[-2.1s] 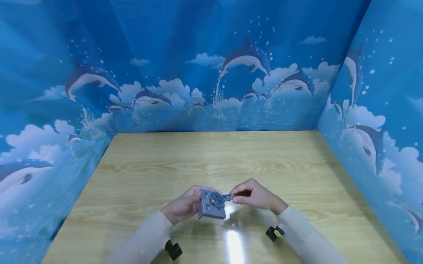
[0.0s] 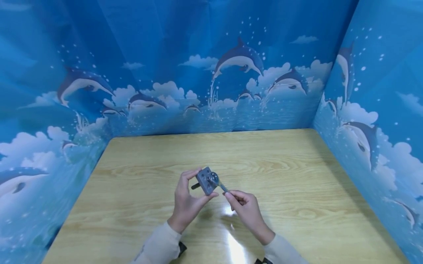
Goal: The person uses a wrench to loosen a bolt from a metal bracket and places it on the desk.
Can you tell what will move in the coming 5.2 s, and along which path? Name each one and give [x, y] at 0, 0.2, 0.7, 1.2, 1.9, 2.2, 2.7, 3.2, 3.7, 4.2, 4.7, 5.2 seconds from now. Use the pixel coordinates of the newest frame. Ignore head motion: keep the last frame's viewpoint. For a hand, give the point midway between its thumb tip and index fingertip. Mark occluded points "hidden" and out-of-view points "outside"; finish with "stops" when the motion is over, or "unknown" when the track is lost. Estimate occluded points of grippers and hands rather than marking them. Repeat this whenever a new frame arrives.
silver combination wrench: [225, 190] [226, 190] [227, 191] [228, 194] [229, 198] [233, 197] [235, 193] [238, 184] [228, 189] [224, 191] [227, 193] [233, 198]
gray square metal bracket: [206, 181] [207, 182] [207, 184] [209, 187] [212, 200] [216, 208] [216, 201] [209, 182] [206, 178] [206, 181] [210, 187] [215, 206]
small silver bolt: [210, 179] [210, 180] [210, 182] [211, 186] [213, 197] [219, 205] [219, 199] [211, 181] [209, 177] [209, 179] [213, 184] [218, 201]
left hand: [207, 182] [207, 183] [207, 185] [206, 187] [209, 192] [216, 198] [213, 195] [208, 183] [206, 180] [207, 181] [208, 184] [214, 196]
right hand: [224, 196] [224, 196] [226, 197] [228, 199] [232, 202] [236, 199] [237, 197] [239, 190] [227, 196] [223, 198] [228, 200] [235, 203]

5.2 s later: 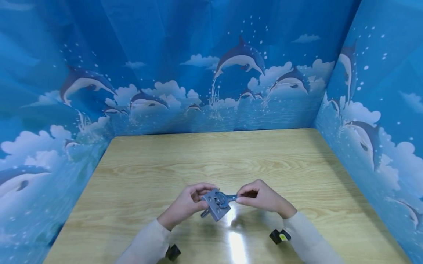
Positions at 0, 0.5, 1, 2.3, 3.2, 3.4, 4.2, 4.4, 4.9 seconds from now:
silver combination wrench: [234, 197] [235, 195] [243, 181] [270, 190] stops
gray square metal bracket: [216, 205] [213, 203] [206, 190] [203, 188] [205, 184] [206, 184] [212, 185] stops
small silver bolt: [219, 200] [217, 198] [208, 188] [205, 186] [207, 182] [208, 182] [217, 185] stops
left hand: [215, 195] [212, 193] [202, 184] [200, 182] [202, 178] [203, 179] [211, 183] [213, 184] [215, 183]
right hand: [236, 202] [237, 199] [245, 186] [265, 183] [259, 174] [250, 171] [217, 182] stops

